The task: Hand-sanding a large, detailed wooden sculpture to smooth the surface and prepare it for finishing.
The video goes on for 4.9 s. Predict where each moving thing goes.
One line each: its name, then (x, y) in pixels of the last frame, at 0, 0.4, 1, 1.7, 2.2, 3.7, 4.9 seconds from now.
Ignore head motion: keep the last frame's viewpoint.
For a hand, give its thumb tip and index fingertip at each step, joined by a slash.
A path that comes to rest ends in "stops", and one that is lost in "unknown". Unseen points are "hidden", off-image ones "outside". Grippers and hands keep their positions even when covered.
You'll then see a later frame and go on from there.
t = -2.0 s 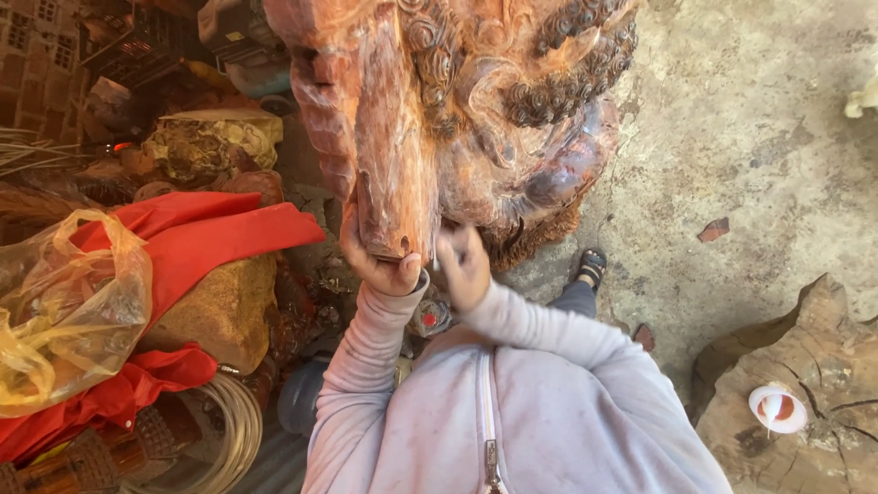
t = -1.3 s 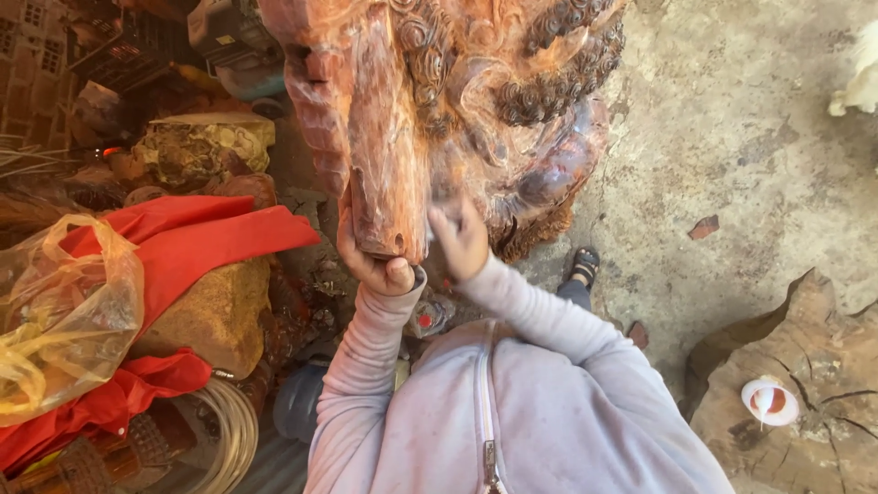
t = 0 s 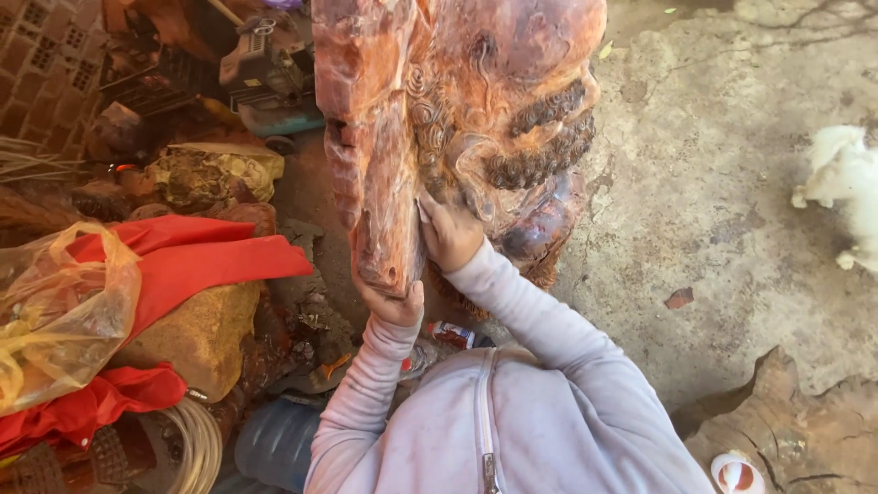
small folded piece of sandpaper: (423, 211) (423, 197) (422, 198) (411, 244) hidden (413, 274) (389, 306)
left hand: (421, 281)/(349, 247) (423, 273)/(347, 253) (418, 275)/(347, 256) (419, 282)/(353, 251) (385, 308)/(346, 254) (388, 305)/(362, 252) (396, 301)/(363, 256)
right hand: (425, 212)/(420, 197) (429, 207)/(421, 190) (430, 211)/(419, 197) (409, 243)/(399, 215) (409, 220)/(402, 192) (413, 275)/(404, 248) (394, 317)/(385, 295)

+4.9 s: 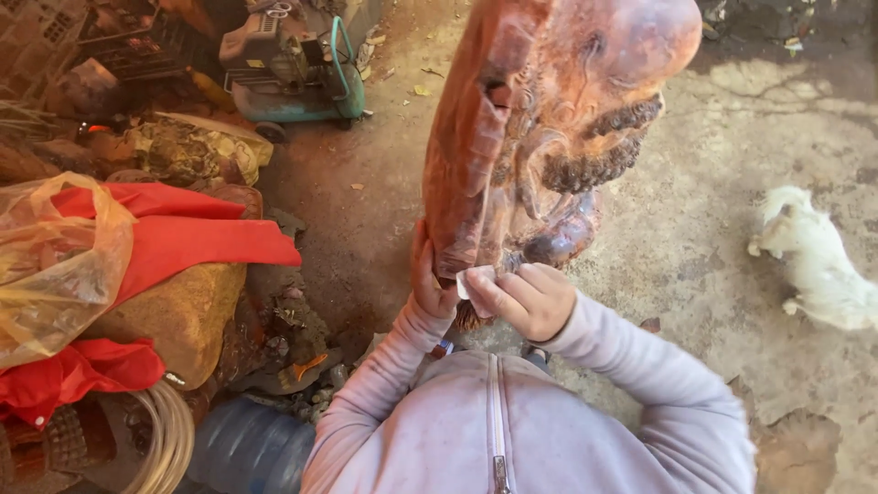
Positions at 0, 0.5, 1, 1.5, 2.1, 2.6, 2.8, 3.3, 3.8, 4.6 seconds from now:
small folded piece of sandpaper: (475, 287) (469, 279) (463, 271) (503, 279) (478, 303) (448, 289) (439, 290) (415, 281) (442, 292) (468, 279)
left hand: (456, 288)/(427, 239) (463, 267)/(434, 244) (476, 283)/(434, 244) (480, 263)/(433, 242) (487, 315)/(499, 303) (451, 273)/(458, 291) (440, 275)/(445, 288) (416, 268)/(413, 275) (440, 277)/(440, 276) (475, 261)/(474, 291)
right hand: (479, 298)/(472, 275) (425, 282)/(424, 261) (481, 294)/(463, 273) (510, 291)/(495, 281) (510, 338)/(486, 311) (642, 30)/(631, 20) (644, 24)/outside (665, 32)/(633, 1) (665, 30)/outside (667, 27)/(642, 2)

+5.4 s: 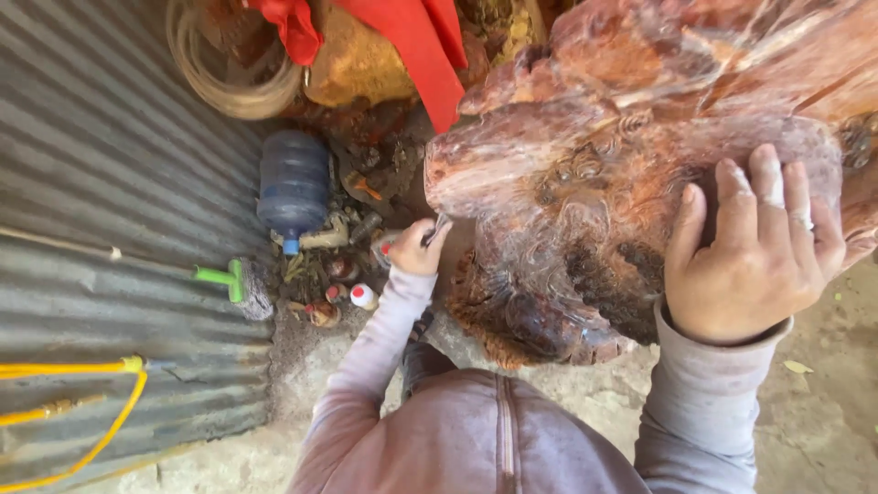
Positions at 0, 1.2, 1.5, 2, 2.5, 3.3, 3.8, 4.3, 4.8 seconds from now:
small folded piece of sandpaper: (438, 228) (738, 20) (692, 68) (663, 341) (685, 373) outside outside outside outside
left hand: (450, 229)/(438, 225) (744, 7)/outside (693, 45)/(655, 51) (658, 359)/(639, 331) (840, 38)/outside (714, 49)/(703, 14) outside unknown
right hand: (693, 183)/(725, 165) (714, 193)/(735, 177) (721, 227)/(730, 210) (624, 325)/(661, 314) (681, 377)/(695, 389) outside outside outside outside

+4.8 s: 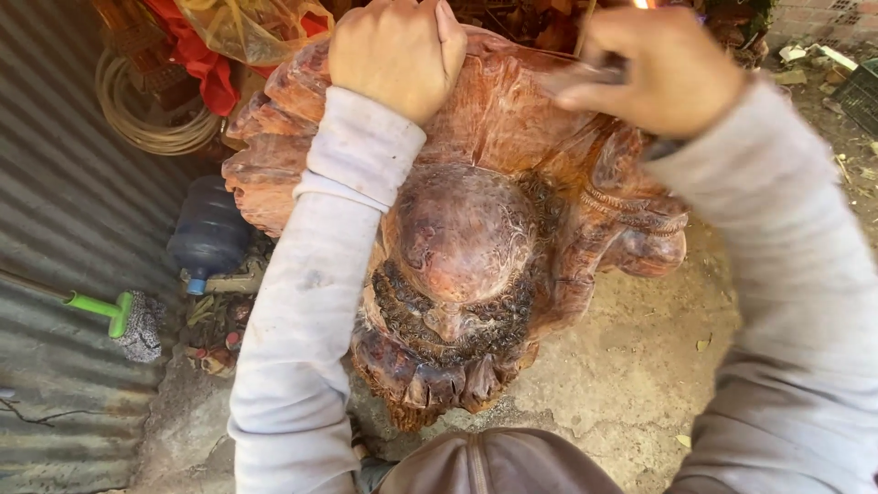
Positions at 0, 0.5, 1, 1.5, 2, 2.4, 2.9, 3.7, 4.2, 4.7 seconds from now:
small folded piece of sandpaper: (579, 77) (521, 32) (581, 46) (483, 23) (439, 11) (416, 30) (428, 3) (692, 118) (675, 100) (631, 126)
left hand: (443, 5)/(421, 43) (441, 11)/(421, 61) (436, 12)/(417, 61) (425, 6)/(414, 4) outside/(357, 27) (309, 20)/(322, 42) (304, 23)/(326, 54) (297, 18)/(317, 48) (296, 19)/(313, 47) (290, 22)/(312, 47)
right hand: (555, 102)/(594, 83) (527, 60)/(534, 46) (578, 73)/(607, 45) (490, 57)/(497, 42) (447, 46)/(455, 31) (422, 61)/(436, 37) (422, 37)/(462, 15) (676, 94)/(682, 133) (675, 98)/(669, 128) (641, 126)/(631, 156)

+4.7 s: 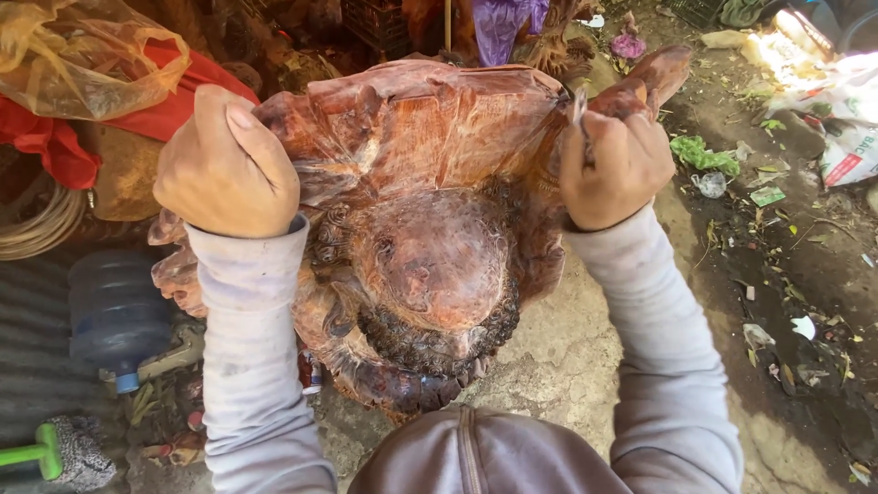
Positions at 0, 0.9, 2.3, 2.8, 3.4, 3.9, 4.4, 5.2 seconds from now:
small folded piece of sandpaper: (579, 115) (623, 146) (562, 159) (542, 160) (531, 156) (528, 144) (520, 159) (516, 170)
left hand: (226, 116)/(245, 126) (223, 118)/(241, 132) (560, 186)/(558, 169) (543, 172)/(542, 156) (516, 168)/(531, 152) (519, 166)/(531, 146) (510, 178)/(529, 154) (508, 191)/(523, 164)
right hand: (588, 113)/(587, 143) (619, 150)/(619, 177) (656, 181)/(654, 196) (644, 173)/(643, 154) (649, 174)/(649, 153) (645, 174)/(645, 153) (648, 178)/(649, 153) (644, 188)/(647, 158)

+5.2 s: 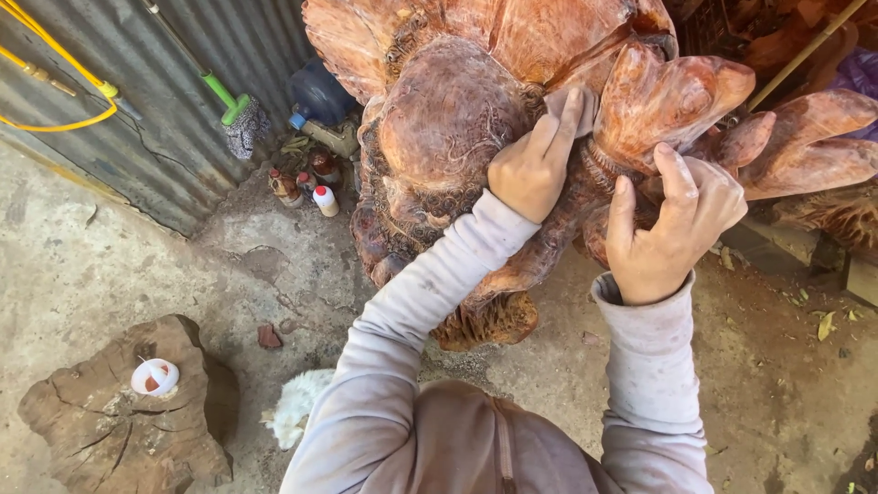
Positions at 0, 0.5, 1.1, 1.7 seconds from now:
small folded piece of sandpaper: (572, 110) (599, 164) (690, 244) (676, 192)
left hand: (553, 129)/(578, 103) (582, 178)/(602, 160) (610, 268)/(640, 237) (526, 111)/(485, 65)
right hand: (627, 179)/(662, 151) (628, 195)/(673, 161) (671, 230)/(666, 228) (668, 177)/(686, 215)

